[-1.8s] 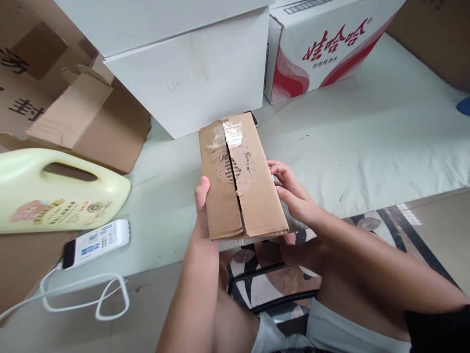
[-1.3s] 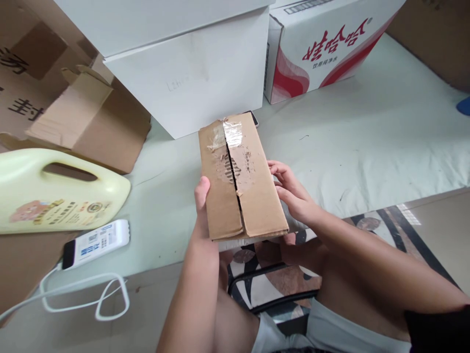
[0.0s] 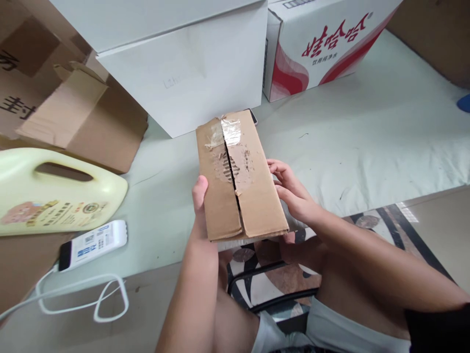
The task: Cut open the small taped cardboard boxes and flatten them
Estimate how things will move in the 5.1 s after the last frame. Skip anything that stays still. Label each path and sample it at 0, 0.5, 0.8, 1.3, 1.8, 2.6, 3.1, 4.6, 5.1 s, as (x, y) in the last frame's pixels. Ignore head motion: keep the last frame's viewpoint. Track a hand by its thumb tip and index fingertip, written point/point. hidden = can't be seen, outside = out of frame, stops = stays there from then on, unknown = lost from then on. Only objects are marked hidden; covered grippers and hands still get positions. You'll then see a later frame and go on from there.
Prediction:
left hand: (202, 170)/(229, 161) (202, 170)/(230, 165) (202, 170)/(229, 162) (202, 170)/(236, 159) (202, 170)/(234, 159) (203, 170)/(236, 159) stops

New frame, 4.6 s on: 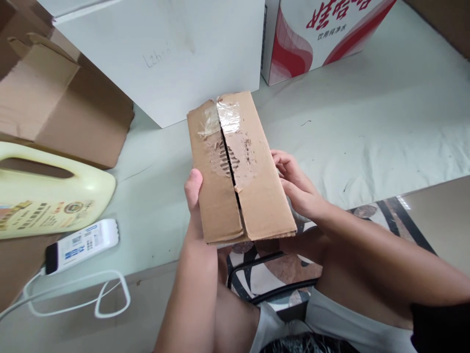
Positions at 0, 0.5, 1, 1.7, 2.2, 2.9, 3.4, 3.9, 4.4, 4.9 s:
small taped brown cardboard box: (239, 169) (239, 169) (239, 168) (239, 169) (239, 169) (239, 169) (240, 169) (225, 169) (234, 162) (238, 171)
left hand: (195, 164)/(234, 151) (194, 163)/(236, 151) (195, 163)/(233, 153) (195, 163)/(227, 158) (194, 163)/(225, 152) (194, 163)/(224, 150) (196, 161)/(237, 150) (174, 169)/(207, 159) (184, 167)/(202, 162) (189, 167)/(208, 162)
right hand: (273, 180)/(268, 169) (273, 180)/(268, 169) (273, 180)/(268, 169) (273, 180)/(268, 169) (273, 180)/(268, 168) (273, 179)/(268, 169) (272, 179)/(268, 168) (272, 176)/(261, 162) (290, 168)/(259, 153) (281, 164)/(259, 152)

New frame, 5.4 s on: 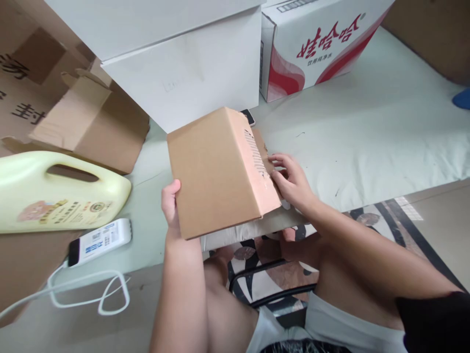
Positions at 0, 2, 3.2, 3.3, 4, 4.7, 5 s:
small taped brown cardboard box: (222, 173) (231, 175) (237, 179) stops
white utility knife: hidden (294, 174) (282, 181) stops
right hand: (272, 171)/(266, 162) (283, 166)/(283, 172) (270, 176)/(274, 182) stops

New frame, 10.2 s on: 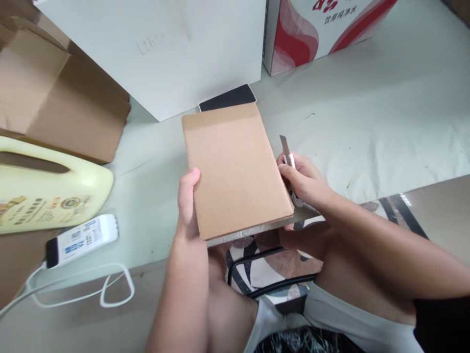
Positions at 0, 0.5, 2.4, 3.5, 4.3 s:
small taped brown cardboard box: (236, 170) (245, 168) (255, 162) (235, 159) (232, 156)
white utility knife: (291, 169) (314, 147) (309, 137) (290, 177) (305, 169)
left hand: (196, 166)/(213, 162) (200, 165)/(211, 163) (289, 218)/(250, 164) (273, 200)/(265, 163) (248, 199)/(245, 173)
right hand: (276, 167)/(280, 173) (298, 154)/(304, 154) (284, 147)/(284, 163) (268, 175)/(270, 179) (288, 148)/(288, 156)

